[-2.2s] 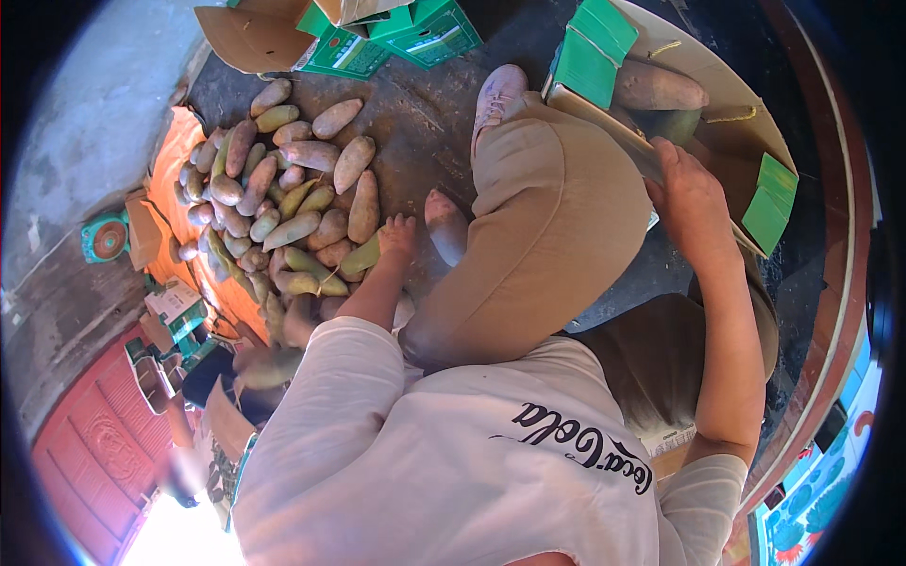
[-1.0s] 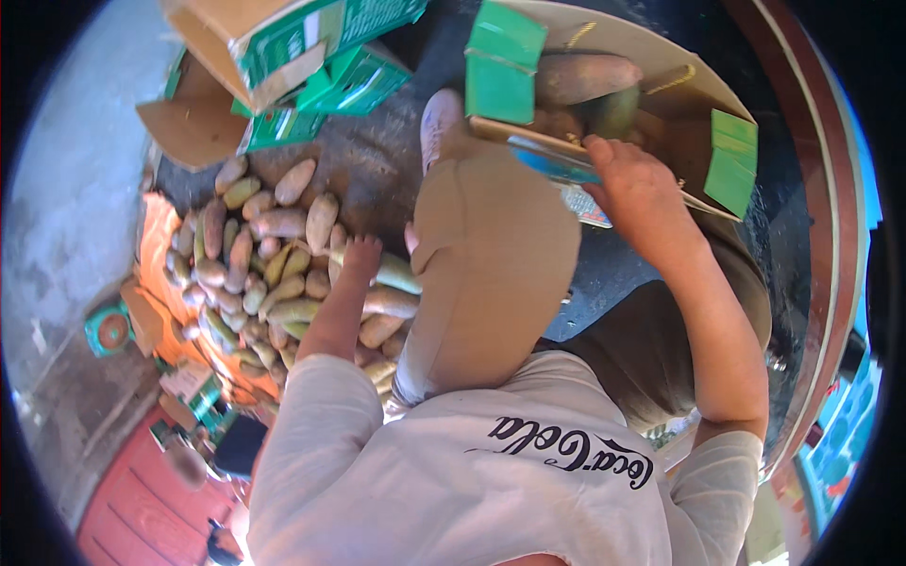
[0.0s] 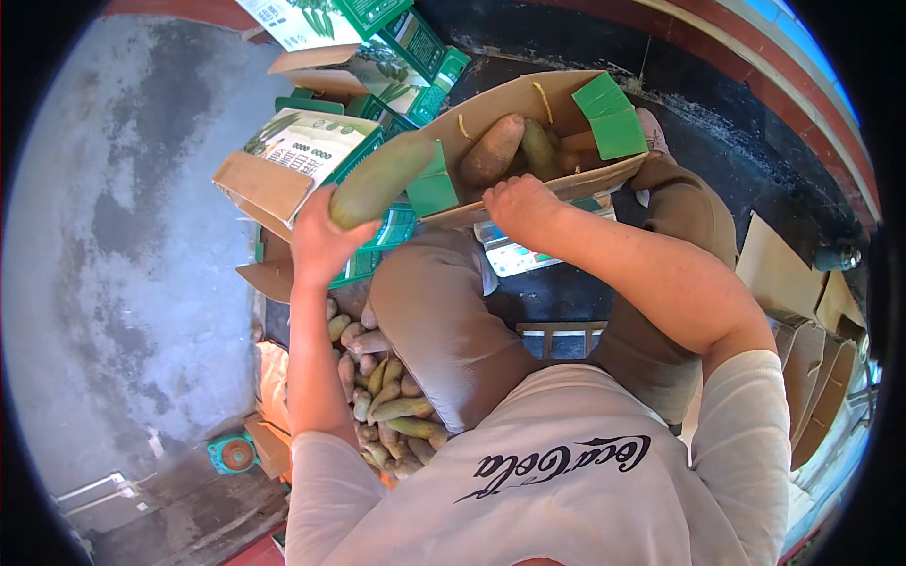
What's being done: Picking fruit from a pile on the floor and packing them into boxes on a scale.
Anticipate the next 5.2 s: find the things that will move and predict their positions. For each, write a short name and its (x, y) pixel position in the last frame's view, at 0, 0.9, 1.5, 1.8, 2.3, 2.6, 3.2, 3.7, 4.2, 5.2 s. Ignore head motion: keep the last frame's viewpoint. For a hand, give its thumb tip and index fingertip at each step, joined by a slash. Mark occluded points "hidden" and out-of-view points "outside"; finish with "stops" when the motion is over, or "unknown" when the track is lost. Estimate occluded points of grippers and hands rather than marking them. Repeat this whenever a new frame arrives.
thick green oblong fruit: (381, 181) (563, 169) stops
slender yellow-green oblong fruit: hidden hidden hidden hidden hidden (444, 377) (444, 377) (444, 377) (448, 383) (395, 330)
left hand: (377, 225)/(342, 193) (453, 141)/(440, 125) (414, 148)/(407, 143) (416, 149)/(407, 144) (402, 146)/(393, 141) (334, 236)/(331, 231) (467, 374)/(453, 365) (473, 395)/(468, 393) (479, 365)/(468, 345) (396, 341)/(381, 332)
right hand: (522, 228)/(505, 201) (513, 207)/(507, 197) (508, 192)/(505, 175) (514, 196)/(510, 179) (514, 212)/(514, 193) (522, 209)/(520, 188) (534, 203)/(529, 184) (532, 204)/(526, 185) (537, 206)/(526, 184) (526, 210)/(521, 202)

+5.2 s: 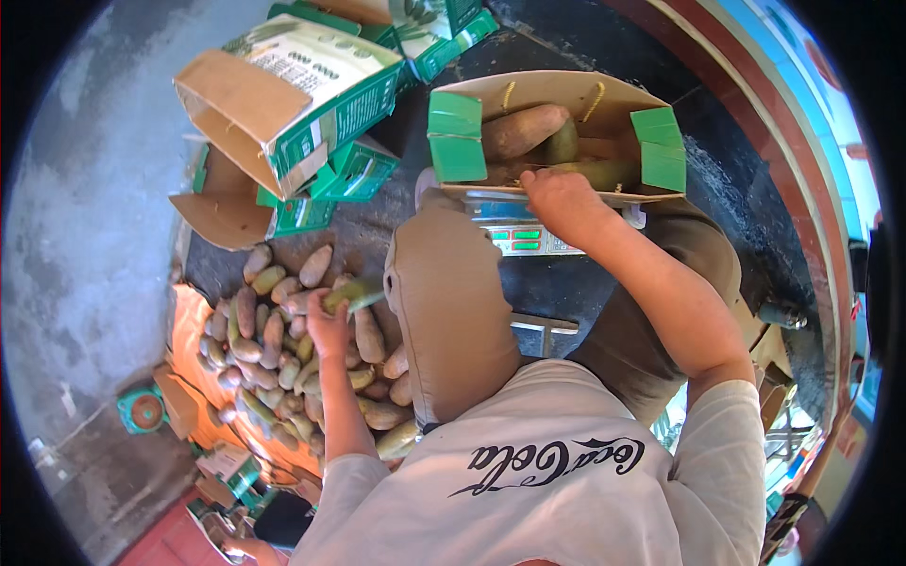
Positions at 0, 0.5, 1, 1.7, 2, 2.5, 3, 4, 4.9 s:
slender yellow-green oblong fruit: (353, 294) (459, 123) (593, 141) stops
empty cardboard box with yellow handles: hidden (750, 413) (750, 413) (750, 413) (711, 409) (737, 356) (763, 244) (755, 239) (755, 239)
left hand: (349, 306)/(333, 294) (431, 119)/(412, 91) (556, 150)/(551, 127) (484, 132)/(485, 123) (477, 124)/(478, 117) (470, 123)/(471, 118) (458, 129)/(459, 125) (494, 142)/(491, 136) (491, 193)/(491, 184)
right hand: (545, 199)/(542, 189) (539, 211)/(532, 189) (538, 214)/(532, 195) (759, 338)/(776, 337) (702, 389)/(716, 390) (723, 341)/(726, 337) (729, 256)/(741, 235) (732, 180)/(729, 167) (595, 94)/(605, 88)

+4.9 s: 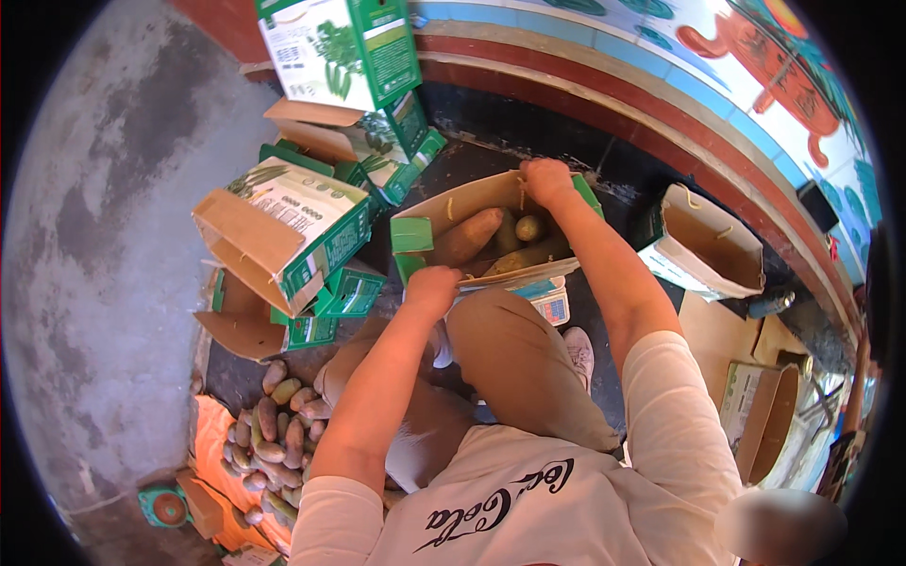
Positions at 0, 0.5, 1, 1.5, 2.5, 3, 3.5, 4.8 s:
cardboard box with green flaps: (495, 233) (549, 249) (688, 379) (692, 421) (706, 425) (708, 427) (705, 424) (700, 419)
left hand: (456, 294)/(455, 287) (483, 274)/(477, 275) (654, 368)/(651, 371) (568, 251)/(574, 237) (459, 229)/(461, 226) (461, 240)/(463, 238) (463, 248)/(464, 242) (421, 299)/(422, 289)
right hand: (524, 185)/(531, 176) (598, 218)/(596, 212) (729, 389)/(736, 389) (730, 437)/(737, 432) (676, 385)/(693, 379) (679, 387)/(692, 381) (687, 388)/(693, 382) (553, 347)/(539, 344)

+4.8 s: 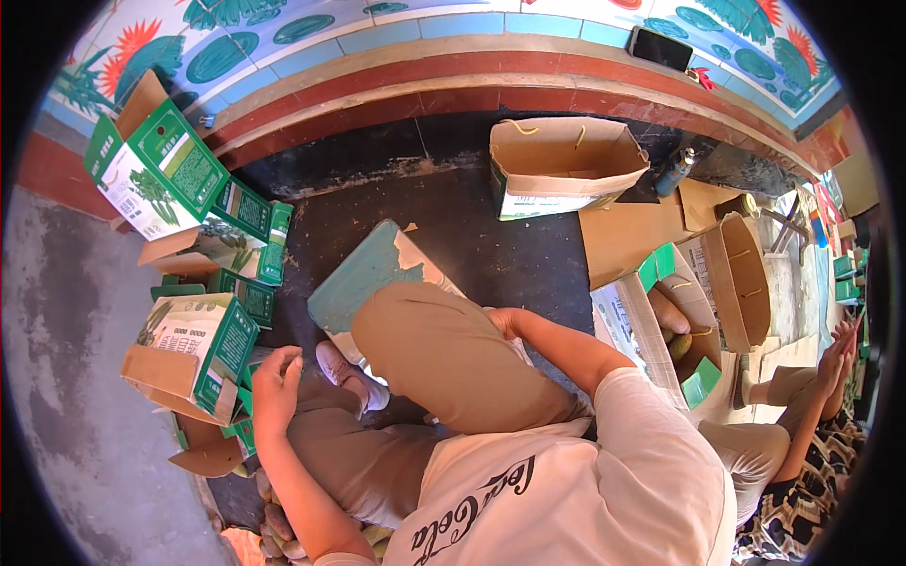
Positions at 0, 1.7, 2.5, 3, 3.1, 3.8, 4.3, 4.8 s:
empty cardboard box with yellow handles: (566, 166) (566, 166) (566, 166) (566, 166) (566, 166) (579, 183) (483, 180) (364, 242)
left hand: (300, 362)/(299, 352) (315, 360)/(310, 348) (318, 358)/(314, 346) (314, 362)/(309, 351) (315, 363)/(310, 353) (319, 357)/(313, 348) (310, 348)/(305, 342) (291, 338)/(289, 332)
right hand: (471, 339)/(460, 342) (474, 328)/(462, 333) (461, 321)/(453, 329) (511, 314)/(511, 311) (517, 273)/(517, 268) (571, 215)/(576, 210) (503, 192)/(515, 182) (380, 289)/(376, 276)

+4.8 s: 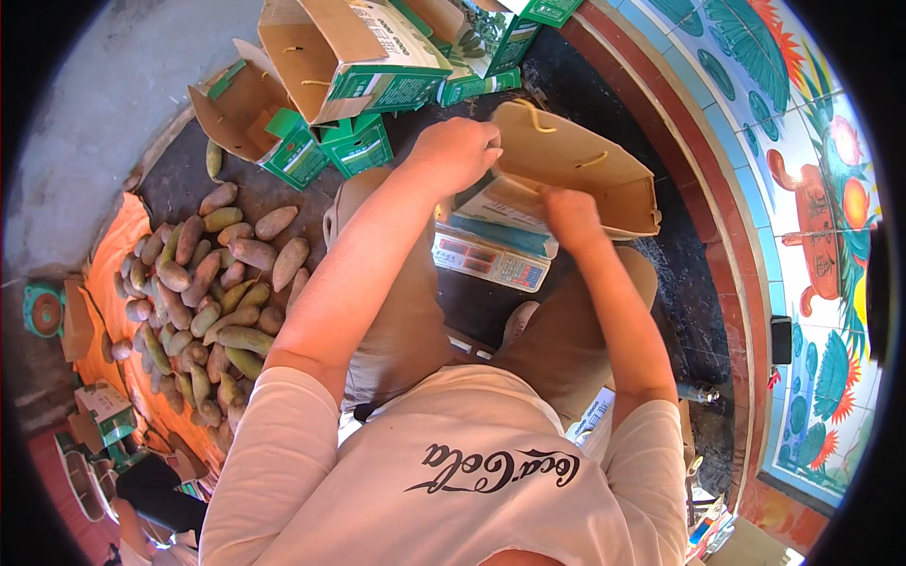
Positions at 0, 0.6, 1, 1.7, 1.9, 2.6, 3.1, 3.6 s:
empty cardboard box with yellow handles: (569, 177) (575, 173) (551, 174) (554, 185) (541, 184) (528, 184) stops
left hand: (494, 156)/(490, 149) (536, 157)/(529, 151) (548, 164)/(537, 159) (535, 125)/(542, 108) (535, 148)/(536, 109) unknown
right hand: (542, 211)/(550, 202) (566, 221)/(569, 215) (547, 221)/(545, 212) (538, 214)/(543, 199) (528, 213)/(536, 202) (705, 282)/(708, 277) (689, 396)/(693, 400) (696, 394)/(702, 397)

